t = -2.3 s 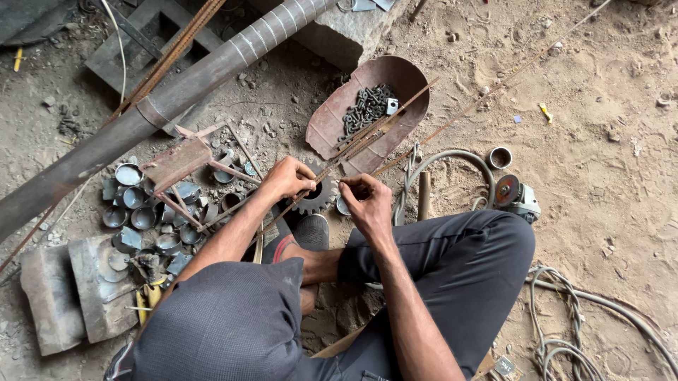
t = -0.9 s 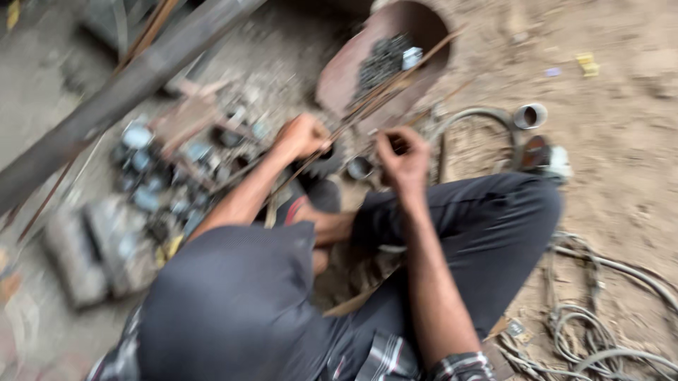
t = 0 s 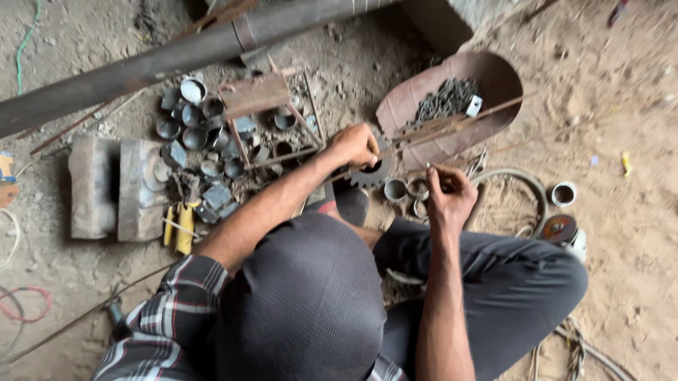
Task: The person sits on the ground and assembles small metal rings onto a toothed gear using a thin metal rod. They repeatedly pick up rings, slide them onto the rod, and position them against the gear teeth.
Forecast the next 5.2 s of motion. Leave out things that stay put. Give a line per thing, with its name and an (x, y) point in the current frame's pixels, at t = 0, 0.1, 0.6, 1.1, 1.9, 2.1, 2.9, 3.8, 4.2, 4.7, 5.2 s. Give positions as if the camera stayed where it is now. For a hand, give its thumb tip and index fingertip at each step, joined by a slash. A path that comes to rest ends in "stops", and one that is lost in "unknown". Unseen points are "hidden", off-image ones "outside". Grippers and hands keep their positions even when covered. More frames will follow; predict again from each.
long thin rusty metal rod: (379, 155) (377, 156) (376, 160) (353, 170) (358, 171) (366, 166) (360, 168) (371, 168) (369, 169) (377, 170) (370, 169)
short rusty rod piece: hidden hidden hidden (388, 149) (391, 151) (383, 154) (347, 168) (358, 177) hidden hidden hidden
small white chalk piece: (428, 165) (424, 166) (410, 168) (372, 172) hidden hidden hidden hidden hidden (427, 194) (426, 193)
left hand: (371, 163)/(374, 155) (370, 162)/(373, 155) (373, 162)/(376, 155) (374, 160)/(377, 155) (378, 161)/(378, 155) (377, 154)/(378, 149) (356, 176)/(346, 169) (353, 178)/(349, 179) (353, 178)/(347, 173) (357, 183)/(354, 185) (352, 180)/(348, 174)
right hand: (430, 170)/(432, 169) (428, 169)/(430, 169) (412, 171)/(414, 167) (375, 177)/(378, 174) (355, 185)/(357, 179) (349, 195)/(351, 187) (387, 189)/(394, 171) (423, 195)/(435, 178) (422, 197)/(434, 184) (430, 197)/(441, 186) (427, 197)/(436, 189)

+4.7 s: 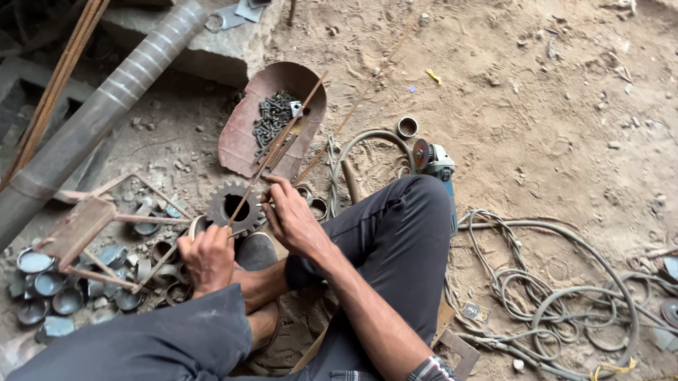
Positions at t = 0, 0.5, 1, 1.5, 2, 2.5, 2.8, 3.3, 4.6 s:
long thin rusty metal rod: (237, 210) (236, 212) (235, 212) (229, 207) (234, 222) (235, 217) (233, 222) (239, 221) (235, 227)
short rusty rod piece: hidden hidden hidden (206, 231) (204, 223) (221, 197) (232, 196) (244, 195) (252, 195)
small white chalk piece: (260, 205) (261, 205) (260, 206) (260, 203) (261, 201) (261, 198) (262, 194) stops
left hand: (228, 232)/(227, 235) (225, 231)/(220, 230) (227, 233)/(225, 230) (223, 228)/(217, 231) (211, 230)/(196, 226) (226, 204)/(231, 199) (236, 205)/(235, 195) (239, 208)/(240, 201) (246, 209)/(245, 201)
right hand: (262, 206)/(266, 191) (262, 207)/(267, 196) (261, 207)/(266, 196) (260, 202)/(264, 191) (263, 206)/(264, 192) (263, 198)/(266, 189) (263, 194)/(268, 189) stops

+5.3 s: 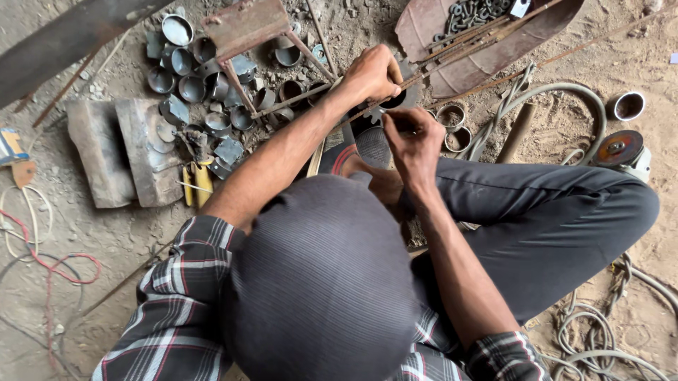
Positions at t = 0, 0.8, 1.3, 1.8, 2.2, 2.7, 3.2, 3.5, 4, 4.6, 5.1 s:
short rusty rod piece: (408, 83) (410, 82) (411, 83) (412, 82) (412, 84) (411, 83) (411, 82) (412, 81) (359, 67) (325, 95) (327, 96)
small white chalk piece: (382, 110) (367, 107) (368, 107) (370, 108) (369, 108) (371, 108) (369, 110) (369, 110) (374, 101) hidden hidden
left hand: (394, 90)/(396, 82) (396, 91)/(397, 85) (399, 92)/(398, 85) (398, 91)/(399, 85) (399, 92)/(399, 85) (401, 90)/(400, 84) (400, 90)/(399, 83) (400, 90)/(398, 84) (357, 78)/(357, 73) (322, 102)/(318, 93) (325, 103)/(321, 93)
right hand: (385, 117)/(390, 111) (370, 114)/(375, 110) (369, 114)/(376, 109) (373, 115)/(378, 112) (371, 115)/(377, 109) (373, 116)/(378, 113) (373, 117)/(377, 112) (372, 117)/(376, 113) (376, 111)/(379, 104) (368, 97)/(370, 95) (370, 98)/(369, 98)

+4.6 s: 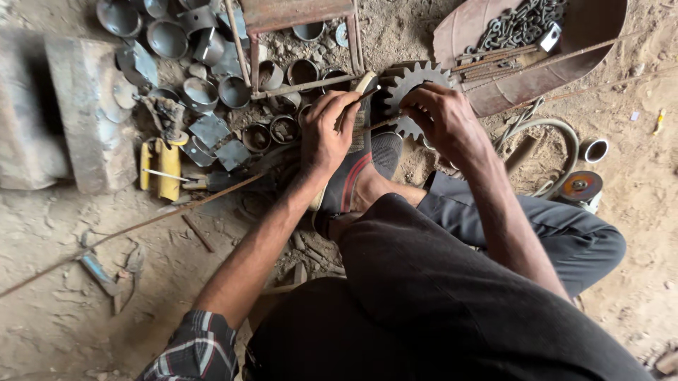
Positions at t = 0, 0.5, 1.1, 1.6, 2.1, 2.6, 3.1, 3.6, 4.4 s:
long thin rusty metal rod: (381, 123) (381, 123) (382, 119) (394, 110) (405, 103) (402, 102) (441, 106) (441, 108) (427, 93)
left hand: (355, 103)/(355, 92) (357, 104)/(356, 92) (357, 101)/(357, 89) (366, 114)/(366, 108) (368, 116)/(372, 108) (371, 116)/(376, 105) (429, 114)/(432, 106) (430, 115)/(432, 106) (415, 101)/(419, 92)
right hand: (405, 110)/(404, 107) (404, 111)/(401, 109) (403, 107)/(398, 107) (450, 157)/(447, 147) (459, 177)/(462, 170) (475, 191)/(477, 186) (464, 189)/(465, 181) (451, 183)/(451, 177) (448, 178)/(450, 170)

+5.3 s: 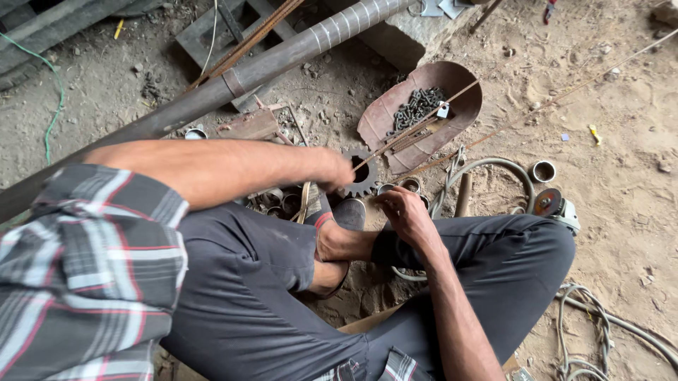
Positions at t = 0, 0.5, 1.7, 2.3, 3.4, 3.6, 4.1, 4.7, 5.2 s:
long thin rusty metal rod: (358, 166) (342, 172) (349, 165) stops
small white chalk piece: hidden hidden (365, 198) (369, 197) (379, 192) (380, 191) (380, 192) hidden hidden
left hand: (324, 188)/(328, 184) (323, 173)/(334, 174) (319, 186)/(323, 182) stops

